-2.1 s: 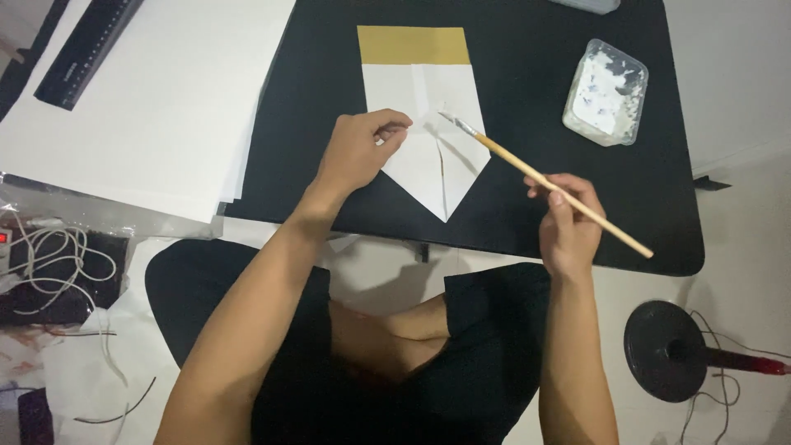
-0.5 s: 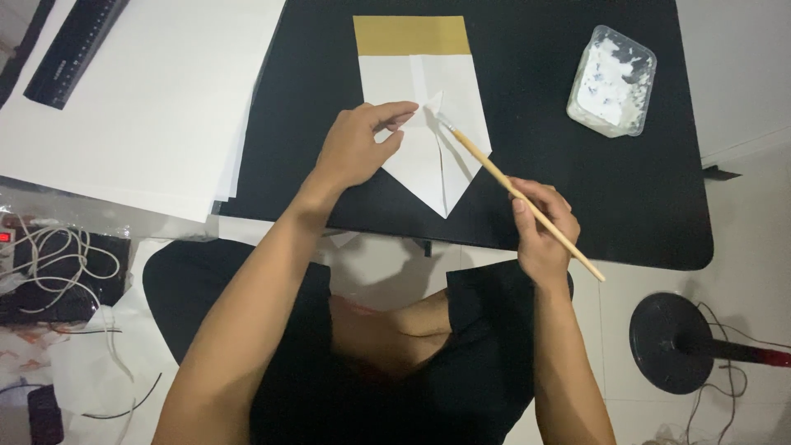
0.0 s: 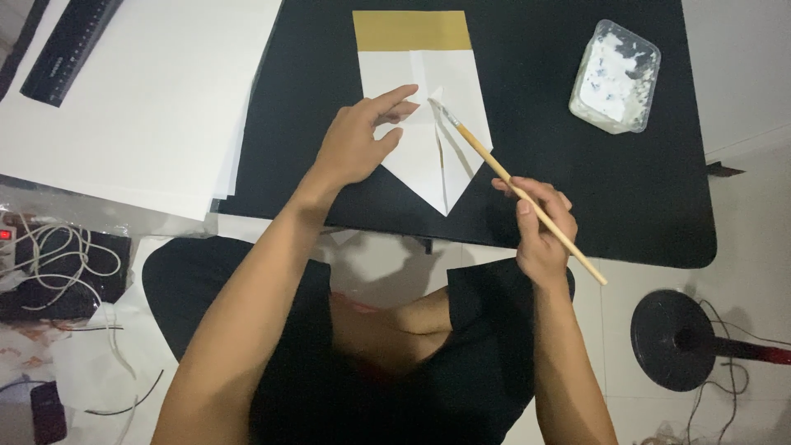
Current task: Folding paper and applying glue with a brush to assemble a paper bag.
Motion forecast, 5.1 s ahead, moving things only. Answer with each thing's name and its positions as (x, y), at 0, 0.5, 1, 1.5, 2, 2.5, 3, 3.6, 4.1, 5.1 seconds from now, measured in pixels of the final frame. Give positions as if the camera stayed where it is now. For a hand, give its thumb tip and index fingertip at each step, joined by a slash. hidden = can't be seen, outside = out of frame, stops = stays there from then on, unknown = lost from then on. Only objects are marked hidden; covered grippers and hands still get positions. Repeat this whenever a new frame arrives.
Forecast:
wooden-handled glue brush: (518, 193) (510, 198) (504, 206) (510, 198) (509, 196) (504, 205) (511, 197) stops
right hand: (524, 197)/(512, 181) (503, 206)/(498, 184) (501, 207)/(494, 188) (506, 203)/(502, 183) (505, 205)/(500, 184) (497, 208)/(489, 193) (502, 205)/(494, 188) stops

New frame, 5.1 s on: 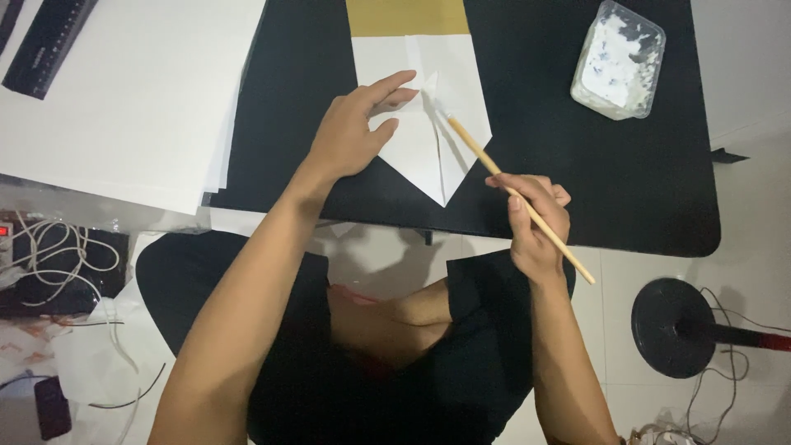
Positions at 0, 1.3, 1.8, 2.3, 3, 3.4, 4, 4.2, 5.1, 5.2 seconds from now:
wooden-handled glue brush: (509, 189) (757, 95) outside (777, 42) (697, 35) (691, 35) (687, 43) (678, 49) stops
left hand: (387, 126)/(408, 72) (392, 107)/(403, 88) (392, 117)/(402, 93) stops
right hand: (506, 195)/(496, 177) (745, 80)/(737, 74) (768, 48)/(759, 44) (724, 41)/(738, 15) (684, 36)/(692, 25) (678, 36)/(684, 27) (691, 40)/(694, 24) (686, 42)/(690, 26) (682, 37)/(689, 36) (689, 38)/(692, 37)

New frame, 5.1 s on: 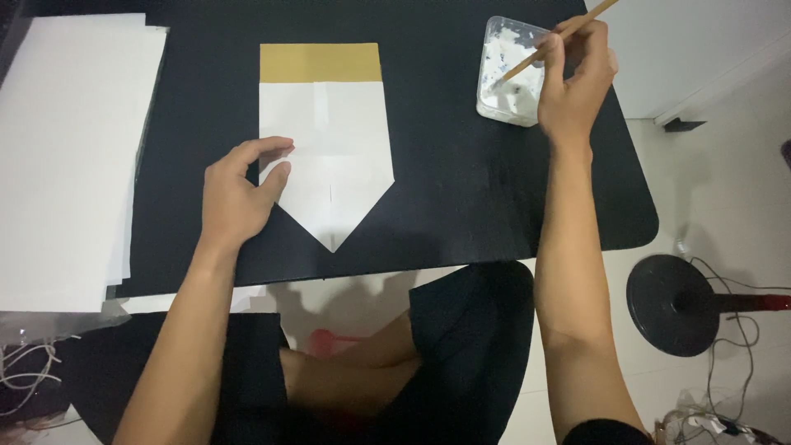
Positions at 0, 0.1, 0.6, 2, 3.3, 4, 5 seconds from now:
wooden-handled glue brush: (554, 43) (552, 47) (578, 36) (595, 50) (575, 49) (591, 45) (593, 45)
right hand: (547, 32)/(554, 29) (553, 31)/(556, 29) (573, 26)/(578, 21) (602, 37)/(602, 14) (575, 41)/(571, 29) (584, 42)/(579, 29) (584, 46)/(582, 40)

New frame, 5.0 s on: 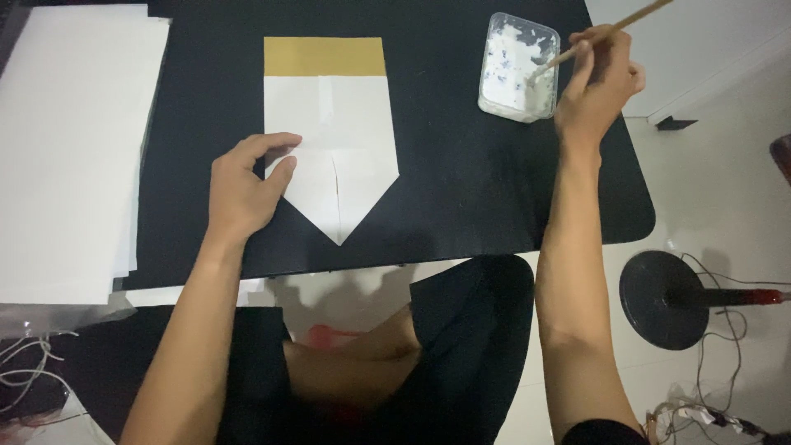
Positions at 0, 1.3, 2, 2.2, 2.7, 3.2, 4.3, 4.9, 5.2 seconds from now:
wooden-handled glue brush: (597, 40) (479, 57) (472, 74) (475, 73) (487, 70) (674, 103) (658, 83) (660, 92) (637, 53)
left hand: (288, 169)/(294, 144) (289, 168)/(295, 144) (294, 170)/(302, 142) (293, 170)/(301, 140) (295, 171)/(302, 142) (287, 154)/(293, 133) (269, 141)/(280, 129) stops
right hand: (588, 41)/(586, 35) (496, 43)/(487, 51) (462, 65)/(456, 75) (461, 66)/(452, 74) (480, 66)/(470, 69) (641, 90)/(645, 86) (629, 75)/(612, 83) (643, 83)/(626, 84) (618, 52)/(615, 53)

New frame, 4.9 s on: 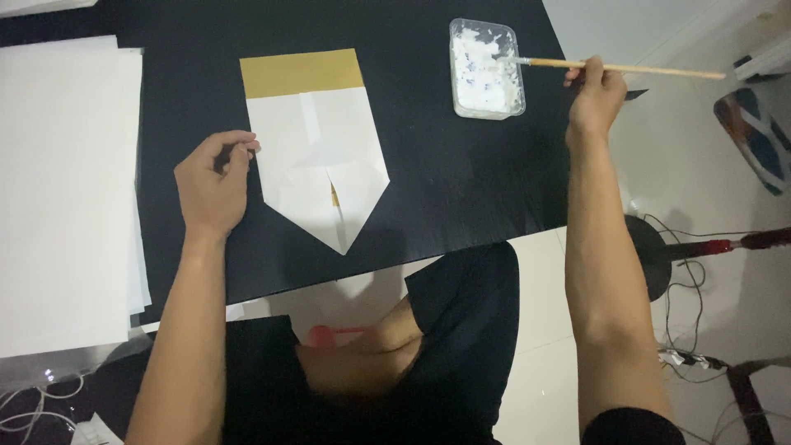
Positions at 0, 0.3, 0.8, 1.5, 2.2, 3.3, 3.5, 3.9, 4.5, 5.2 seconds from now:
wooden-handled glue brush: (612, 68) (587, 33) (595, 79) (578, 85) (575, 130) (558, 136) (555, 108) (548, 24) outside outside
left hand: (241, 151)/(251, 139) (240, 152)/(250, 141) (233, 150)/(247, 140) (236, 153)/(247, 140) (220, 150)/(239, 140) (215, 146)/(233, 136) (221, 148)/(238, 139) (223, 150)/(237, 138) (227, 153)/(240, 141) (231, 153)/(243, 142)
right hand: (596, 61)/(581, 63) (570, 34)/(567, 35) (560, 72)/(552, 74) (544, 96)/(547, 90) (553, 115)/(548, 108) (543, 125)/(535, 116) (535, 99)/(531, 95) (509, 38)/(510, 36) (519, 1)/(518, 5) (499, 5)/(501, 9)

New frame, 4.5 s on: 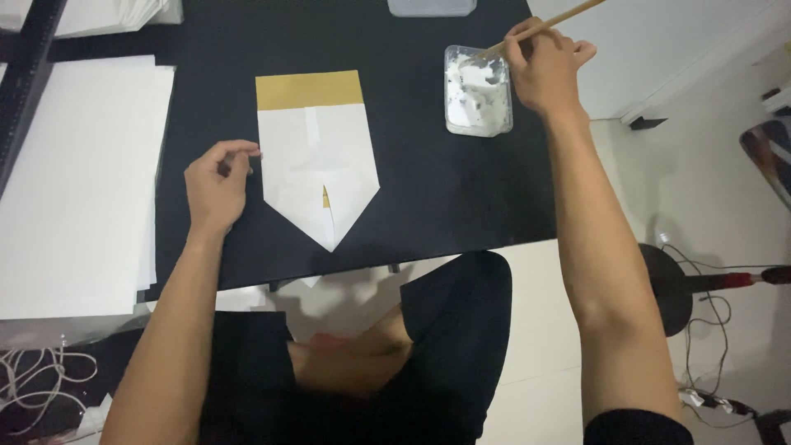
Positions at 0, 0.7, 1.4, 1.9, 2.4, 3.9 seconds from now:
wooden-handled glue brush: (531, 31) (515, 33) (550, 41) (490, 112) (445, 105) (442, 106)
left hand: (243, 160)/(254, 151) (246, 160)/(257, 151) (278, 179)/(277, 155) (290, 173)/(289, 161) (287, 174)/(289, 160) (289, 172)/(291, 168)
right hand: (507, 36)/(508, 40) (491, 40)/(495, 43) (513, 44)/(507, 49) (466, 115)/(458, 113) (427, 109)/(419, 113) (423, 101)/(415, 113)

